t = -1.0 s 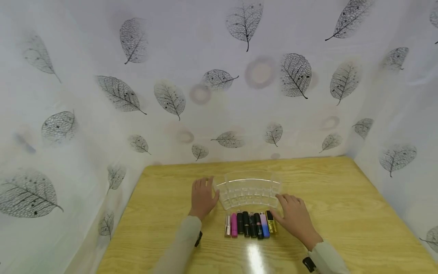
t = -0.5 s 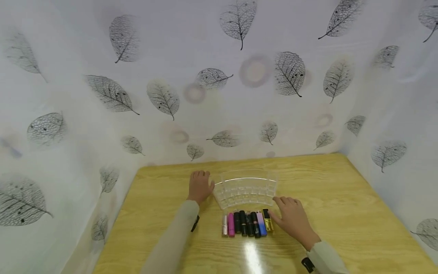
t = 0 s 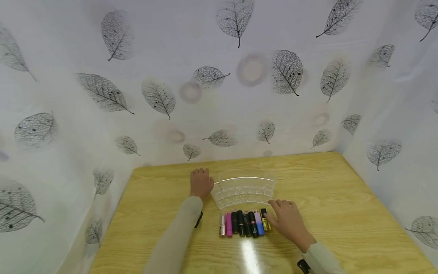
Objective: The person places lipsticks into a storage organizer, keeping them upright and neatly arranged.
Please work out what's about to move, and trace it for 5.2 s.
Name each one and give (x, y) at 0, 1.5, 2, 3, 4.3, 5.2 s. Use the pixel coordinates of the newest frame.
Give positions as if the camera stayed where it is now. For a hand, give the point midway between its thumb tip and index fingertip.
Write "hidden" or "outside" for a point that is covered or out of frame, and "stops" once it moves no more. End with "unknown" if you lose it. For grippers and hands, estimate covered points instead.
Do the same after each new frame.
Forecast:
gold and black square lipstick: (265, 219) (265, 217) (266, 216) (267, 217) (268, 198) (266, 190)
right hand: (267, 210) (263, 213) (264, 216) (268, 222) (266, 201) (265, 190)

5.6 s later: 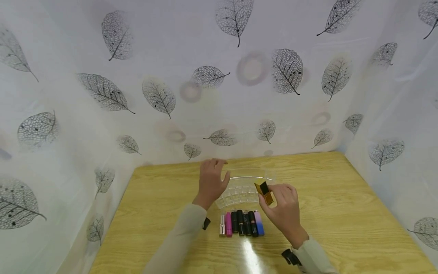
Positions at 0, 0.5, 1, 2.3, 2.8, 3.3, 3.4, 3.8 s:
gold and black square lipstick: (265, 192) (262, 198) (261, 198) (257, 202) stops
left hand: (227, 167) (253, 188) (260, 193) (256, 193) (259, 193) (260, 194) (260, 194) (254, 191)
right hand: (264, 193) (261, 198) (260, 199) (261, 202) (257, 205) stops

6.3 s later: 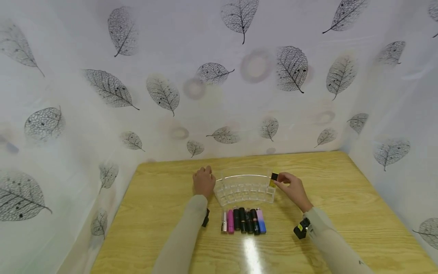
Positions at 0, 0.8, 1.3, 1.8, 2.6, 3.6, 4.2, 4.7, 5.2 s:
right hand: (275, 181) (274, 183) (274, 184) (274, 184) (277, 189) (260, 212) (259, 215) (262, 218) (262, 218)

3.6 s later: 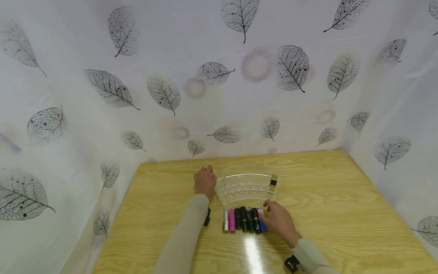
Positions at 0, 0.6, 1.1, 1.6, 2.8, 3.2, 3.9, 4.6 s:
pink and blue gradient lipstick: (262, 220) (262, 218) (264, 218) (265, 218) (263, 207) (262, 202) (262, 203) (261, 196)
left hand: (212, 174) (212, 174) (212, 174) (212, 174) (214, 172) (244, 180) (261, 194) (255, 185)
right hand: (262, 211) (260, 214) (263, 217) (263, 217) (263, 201) (262, 197) stops

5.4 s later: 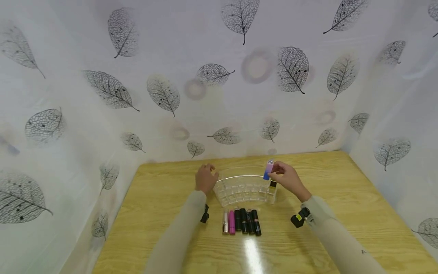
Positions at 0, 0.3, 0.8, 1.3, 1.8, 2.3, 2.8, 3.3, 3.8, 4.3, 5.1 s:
pink and blue gradient lipstick: (268, 170) (267, 176) (266, 179) (266, 182) stops
right hand: (269, 173) (267, 178) (267, 182) (267, 184) (267, 182) (274, 179) (262, 201) (257, 216) stops

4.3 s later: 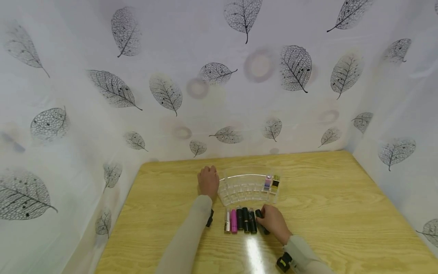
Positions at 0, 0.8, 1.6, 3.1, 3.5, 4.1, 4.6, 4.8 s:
black lipstick with copper band: (262, 221) (263, 221) (260, 175) (260, 179) stops
right hand: (259, 219) (259, 217) (259, 173) (259, 180) (260, 179) (262, 188) (255, 213) (253, 217)

